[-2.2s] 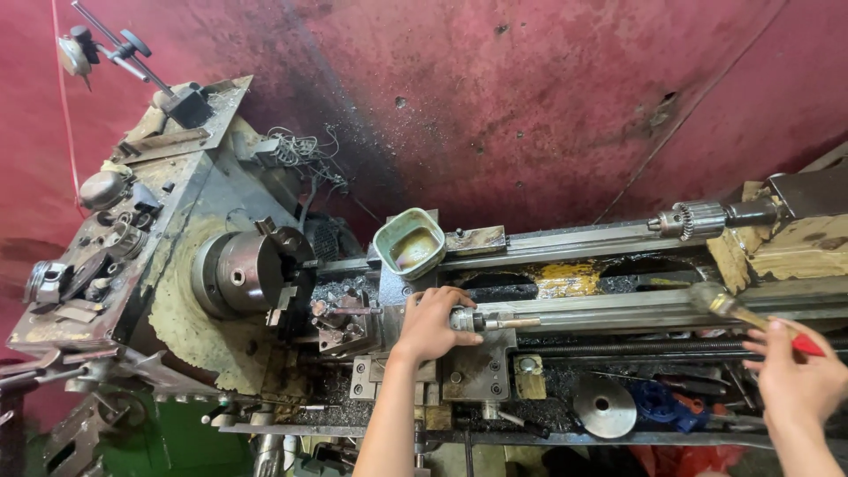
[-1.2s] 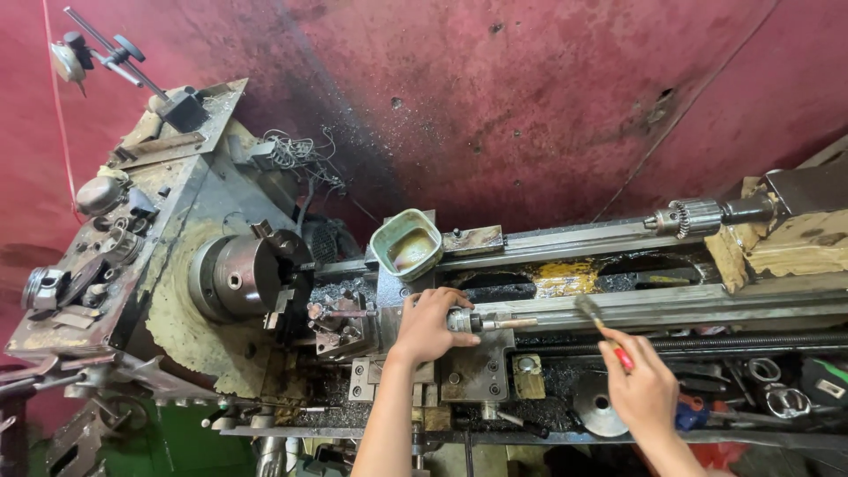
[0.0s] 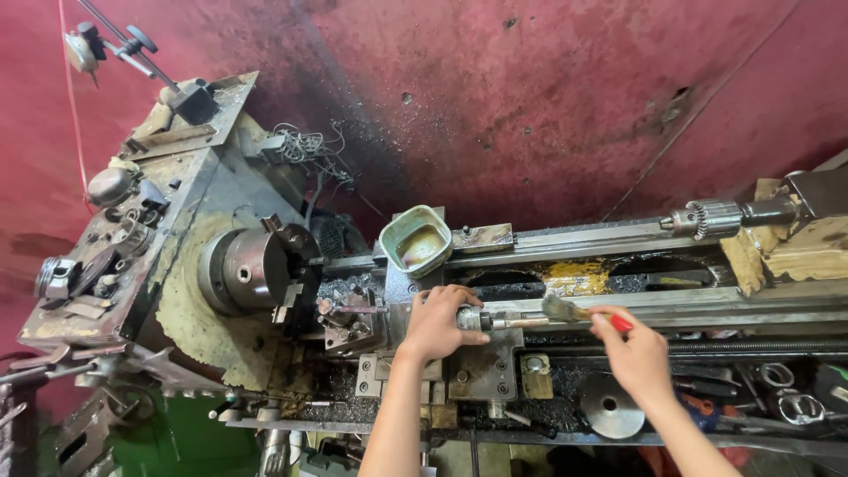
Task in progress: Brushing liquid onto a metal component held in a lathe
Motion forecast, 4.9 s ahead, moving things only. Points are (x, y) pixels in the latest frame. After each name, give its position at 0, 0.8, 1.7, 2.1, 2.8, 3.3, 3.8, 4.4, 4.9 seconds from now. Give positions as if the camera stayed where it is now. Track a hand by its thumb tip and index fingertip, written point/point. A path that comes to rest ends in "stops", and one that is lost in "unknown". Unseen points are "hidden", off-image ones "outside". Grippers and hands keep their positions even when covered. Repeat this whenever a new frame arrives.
red-handled paintbrush: (587, 315) (546, 312) (623, 319) (658, 310) (650, 304) (648, 310) (732, 289) (643, 323) (762, 328)
right hand: (598, 318)/(589, 310) (555, 314)/(546, 308) (637, 325)/(627, 313) (666, 312)/(660, 309) (663, 297)/(654, 312) (661, 306)/(654, 307) (738, 293)/(735, 286) (647, 332)/(644, 323) (762, 339)/(766, 323)

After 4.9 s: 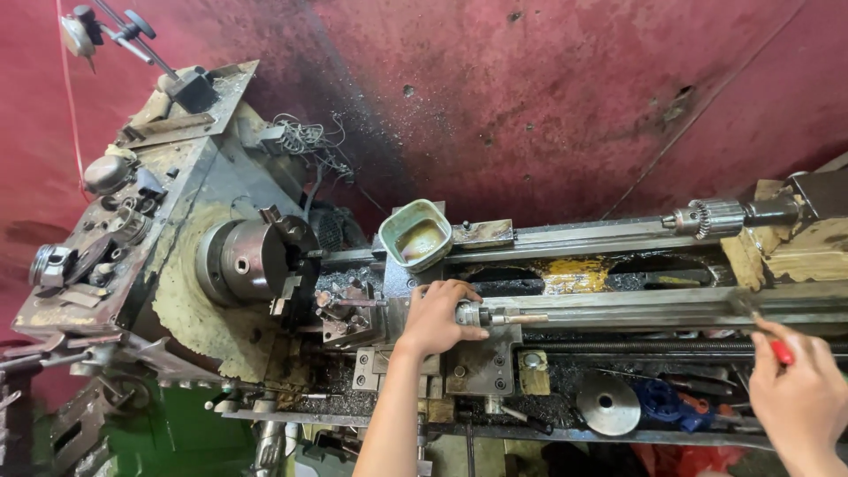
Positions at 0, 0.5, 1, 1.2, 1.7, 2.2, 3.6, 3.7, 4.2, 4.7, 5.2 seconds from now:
red-handled paintbrush: (762, 327) (706, 328) (741, 328) (754, 327) (618, 305) (641, 311) (589, 316) (568, 314) (682, 317) (703, 327) (638, 312)
right hand: (761, 338)/(766, 322) (712, 339)/(707, 323) unknown

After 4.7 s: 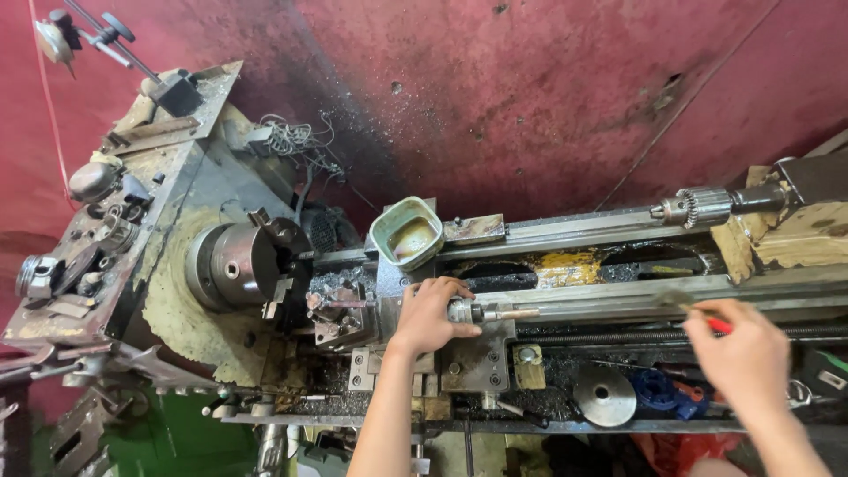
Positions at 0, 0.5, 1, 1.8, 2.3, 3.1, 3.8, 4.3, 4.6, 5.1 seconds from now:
red-handled paintbrush: (694, 314) (629, 301) (711, 279) (613, 308) (743, 289) (531, 290) (704, 293) (728, 300) (670, 315) (678, 342)
right hand: (696, 312)/(695, 308) (640, 298)/(634, 293) (710, 276)/(711, 276) (617, 304)/(616, 298) (741, 283)/(751, 277) (534, 289)/(535, 288) (712, 281)/(713, 294) (730, 306)/(735, 296) (670, 322)/(670, 310) (674, 347)/(681, 336)

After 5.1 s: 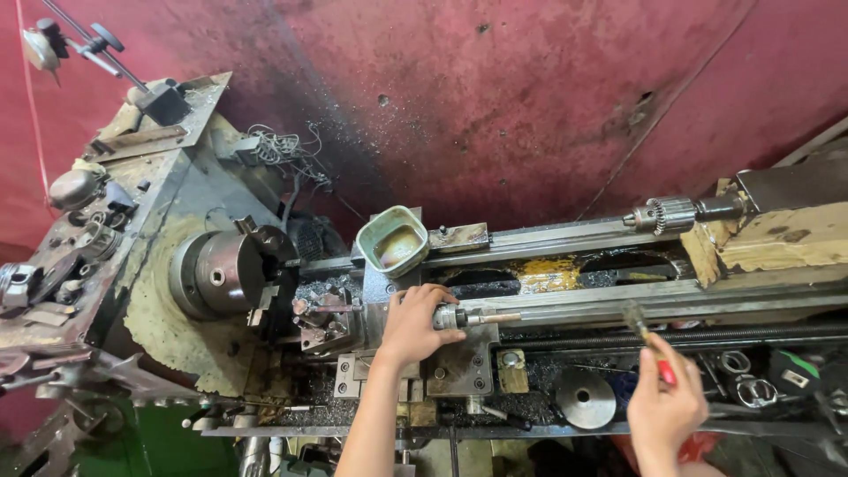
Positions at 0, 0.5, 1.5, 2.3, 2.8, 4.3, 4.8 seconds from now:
red-handled paintbrush: (651, 343) (549, 354) (656, 354) (583, 351) (685, 345) (666, 344) (645, 349)
right hand: (647, 349)/(653, 337) (550, 361)/(546, 344) (653, 363)/(659, 348) (587, 365)/(587, 347) (683, 357)/(689, 343) (666, 355)/(670, 338) (641, 363)/(644, 346)

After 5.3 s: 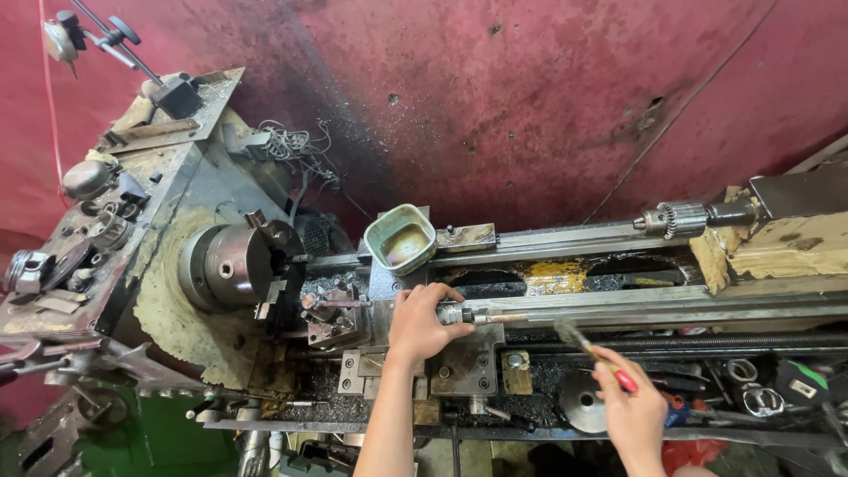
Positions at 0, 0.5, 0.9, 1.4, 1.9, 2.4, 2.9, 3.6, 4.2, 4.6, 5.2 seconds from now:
red-handled paintbrush: (596, 356) (682, 355) (608, 358) (605, 357) (684, 353) (582, 354) (674, 354) (575, 359) (704, 358) (671, 358) (638, 357)
right hand: (600, 370)/(598, 350) (679, 368)/(681, 351) (605, 372)/(606, 353) (604, 370)/(605, 347) (680, 369)/(688, 350) (587, 371)/(583, 353) (670, 368)/(677, 347) (580, 376)/(577, 354) (698, 377)/(710, 353) (671, 370)/(677, 355) (642, 370)/(644, 352)

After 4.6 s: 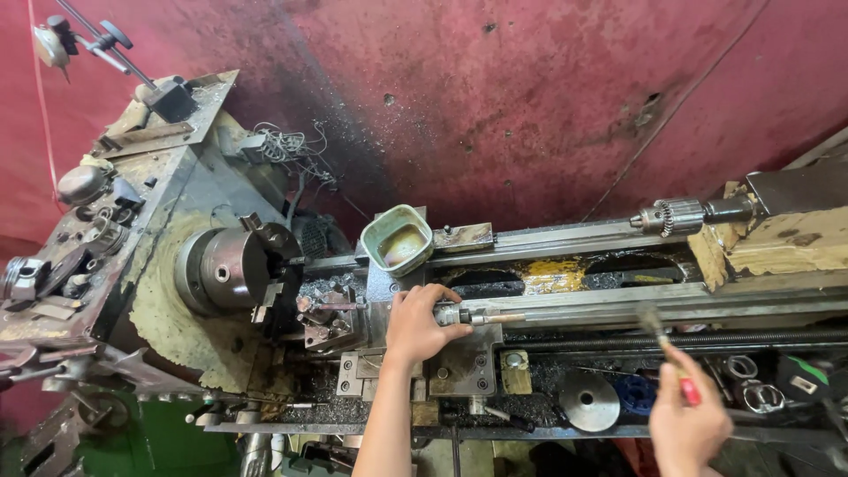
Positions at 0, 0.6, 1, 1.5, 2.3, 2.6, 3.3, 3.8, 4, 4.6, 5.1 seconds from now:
red-handled paintbrush: (669, 354) (636, 353) (712, 348) (600, 361) (813, 339) (744, 323) (633, 320) (652, 307) (600, 309) (560, 320) (671, 315)
right hand: (669, 366)/(675, 350) (640, 367)/(642, 348) (710, 361)/(716, 344) (606, 372)/(603, 356) (806, 347)/(802, 329) (744, 337)/(739, 314) (639, 333)/(630, 317) (650, 314)/(654, 305) (597, 315)/(598, 307) (564, 327)/(556, 315) (680, 319)/(678, 310)

